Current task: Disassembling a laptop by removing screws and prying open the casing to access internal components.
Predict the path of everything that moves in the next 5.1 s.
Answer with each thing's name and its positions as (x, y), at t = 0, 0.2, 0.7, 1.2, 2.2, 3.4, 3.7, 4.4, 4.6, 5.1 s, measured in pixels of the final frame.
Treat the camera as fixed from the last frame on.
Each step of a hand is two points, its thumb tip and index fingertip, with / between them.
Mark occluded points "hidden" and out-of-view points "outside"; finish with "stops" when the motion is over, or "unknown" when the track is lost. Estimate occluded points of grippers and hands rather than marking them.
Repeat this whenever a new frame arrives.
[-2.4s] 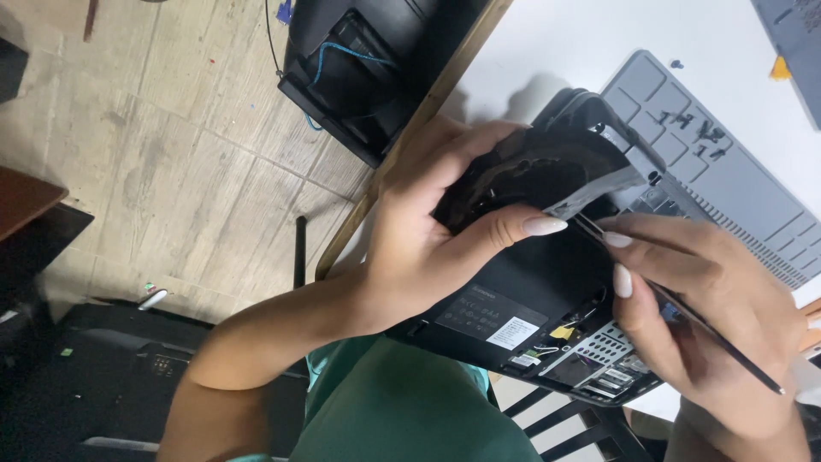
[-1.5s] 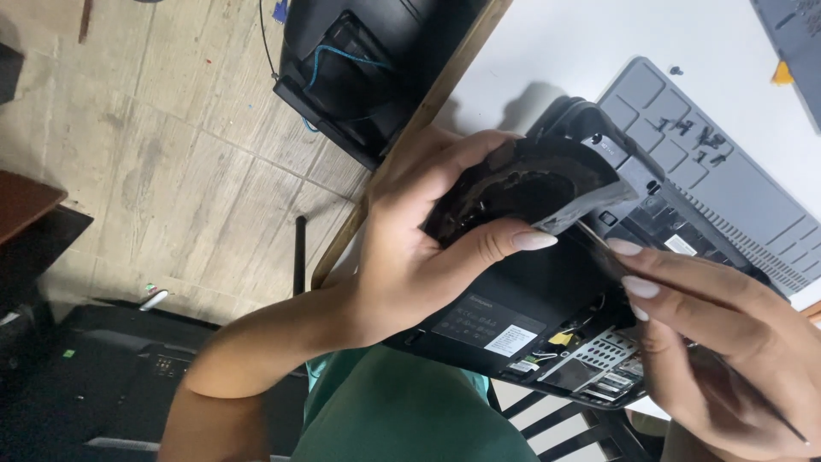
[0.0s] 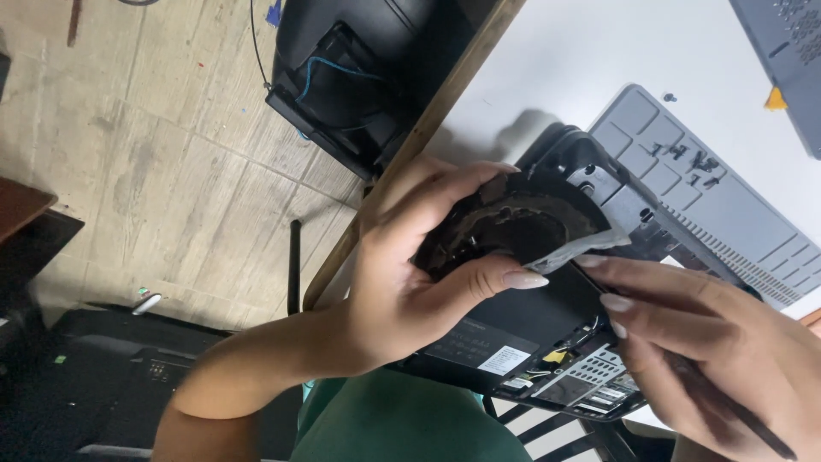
right hand: (623, 335)/(620, 310) (629, 343)/(627, 321) (627, 342)/(629, 322) (628, 330)/(629, 312) (632, 337)/(630, 323) (625, 344)/(625, 310) (624, 340)/(622, 307) (627, 356)/(617, 333) (626, 351)/(622, 335) (641, 345)/(627, 327)

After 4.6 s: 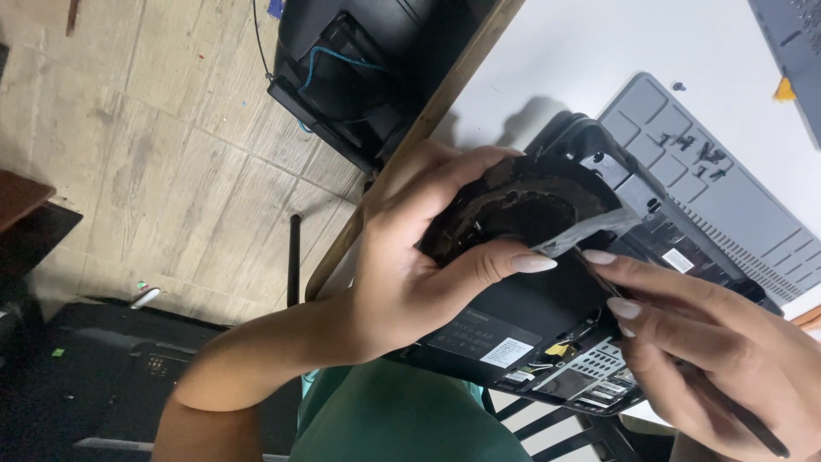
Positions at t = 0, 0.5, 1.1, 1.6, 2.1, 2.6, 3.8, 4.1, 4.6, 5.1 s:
dark broken ring magnet: (526, 208) (532, 212) (583, 244) (584, 239) (564, 236) (535, 246) (788, 198) (804, 203) outside outside
metal tweezers: (682, 362) (687, 353) (730, 359) outside outside outside stops
green precision screwdriver: hidden hidden hidden hidden (454, 286) (454, 273) (539, 346) (615, 328) (793, 337) (716, 316)
left hand: (537, 254)/(506, 158) (542, 259)/(514, 161) (575, 267)/(568, 204) (596, 267)/(611, 218) (486, 308)/(473, 242) (452, 299)/(454, 251) (524, 375)/(536, 326) (617, 365)/(627, 290) (768, 369)/(810, 305) (704, 346)/(736, 309)
right hand: (635, 339)/(632, 322) (650, 334)/(635, 315) (752, 407)/(747, 380) outside outside (564, 267)/(576, 254) (774, 221)/outside (794, 221)/outside (763, 297)/outside (746, 344)/(756, 286)

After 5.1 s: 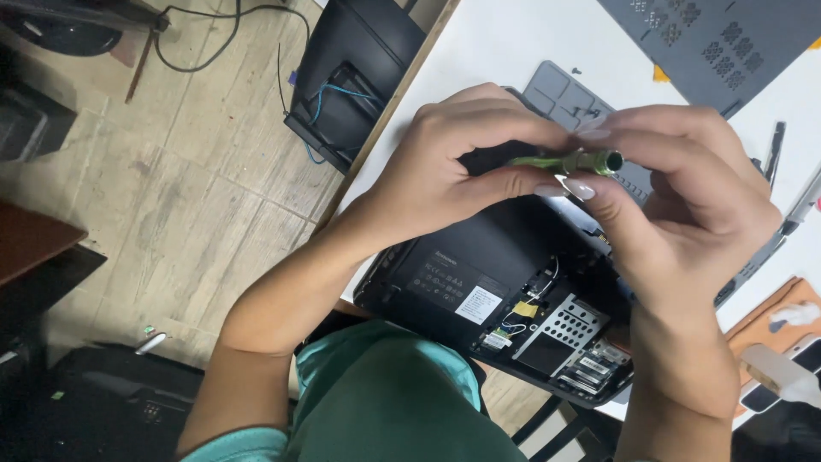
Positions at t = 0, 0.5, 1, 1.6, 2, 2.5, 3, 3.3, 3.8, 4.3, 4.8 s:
green precision screwdriver: (567, 163) (562, 177) (545, 177) (541, 169) (540, 169) (547, 174) (552, 169) (542, 165) (540, 172) (541, 178) (556, 187)
left hand: (565, 186)/(571, 148) (487, 90)/(497, 81) (511, 137)/(522, 118) (532, 193)/(545, 145) (540, 180)/(534, 156) (539, 183)/(541, 156) (540, 176)/(546, 155) (541, 182)/(551, 133) (540, 187)/(548, 149) (540, 192)/(550, 141) (418, 37)/(450, 72)
right hand: (584, 172)/(595, 146) (575, 188)/(607, 165) (563, 202)/(582, 166) (555, 195)/(577, 159) (529, 218)/(557, 190) (533, 210)/(574, 187) (530, 212)/(587, 149) (565, 189)/(566, 158) (547, 203)/(532, 185) (544, 215)/(557, 178) (549, 221)/(615, 183)

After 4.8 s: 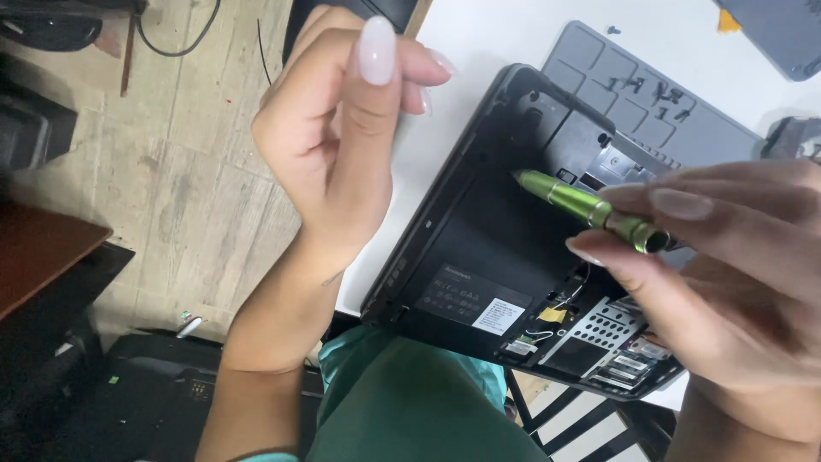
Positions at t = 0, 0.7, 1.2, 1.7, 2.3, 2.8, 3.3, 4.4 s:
green precision screwdriver: (589, 208) (572, 209) (571, 208) (576, 212) hidden hidden hidden (650, 199)
left hand: (380, 49)/(438, 79) (370, 52)/(426, 102) (376, 54)/(432, 99) (379, 52)/(430, 95) (381, 55)/(434, 100) (485, 164)/(483, 143) (502, 298)/(486, 235) (516, 291)/(502, 216)
right hand: (580, 247)/(672, 209) (586, 254)/(642, 236) (580, 240)/(648, 217) (571, 255)/(655, 230) unknown

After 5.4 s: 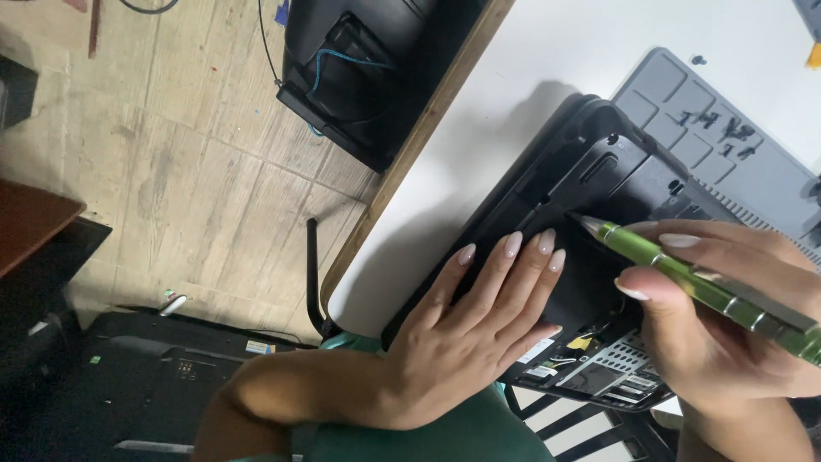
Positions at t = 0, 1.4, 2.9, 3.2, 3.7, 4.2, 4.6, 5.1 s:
green precision screwdriver: (699, 286) (697, 286) (692, 295) (686, 298) (685, 300) (689, 300) (685, 299) hidden
right hand: (621, 272)/(685, 246) (653, 288)/(699, 248) (660, 286)/(684, 282) (668, 310)/(694, 287) (685, 301)/(648, 331) (670, 313)/(697, 259) (646, 308)/(674, 297) unknown

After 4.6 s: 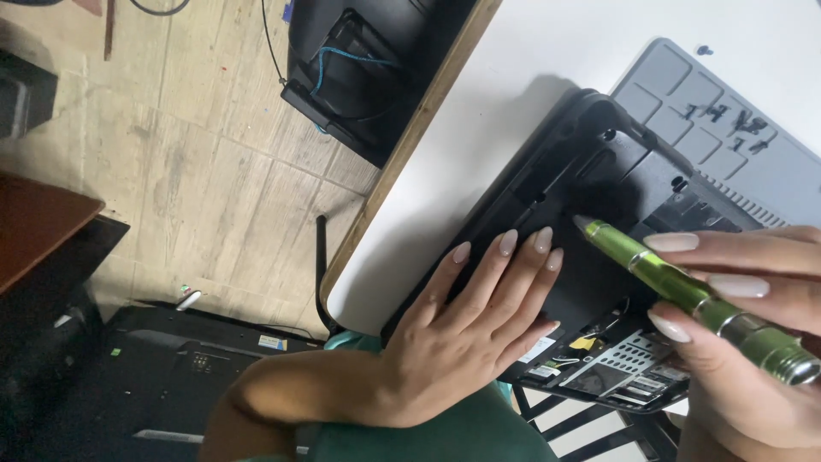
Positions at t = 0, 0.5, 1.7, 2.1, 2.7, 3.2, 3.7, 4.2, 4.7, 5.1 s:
green precision screwdriver: (693, 296) hidden (691, 299) (692, 297) (683, 298) (689, 300) (694, 282) (694, 277) (695, 280) (685, 272)

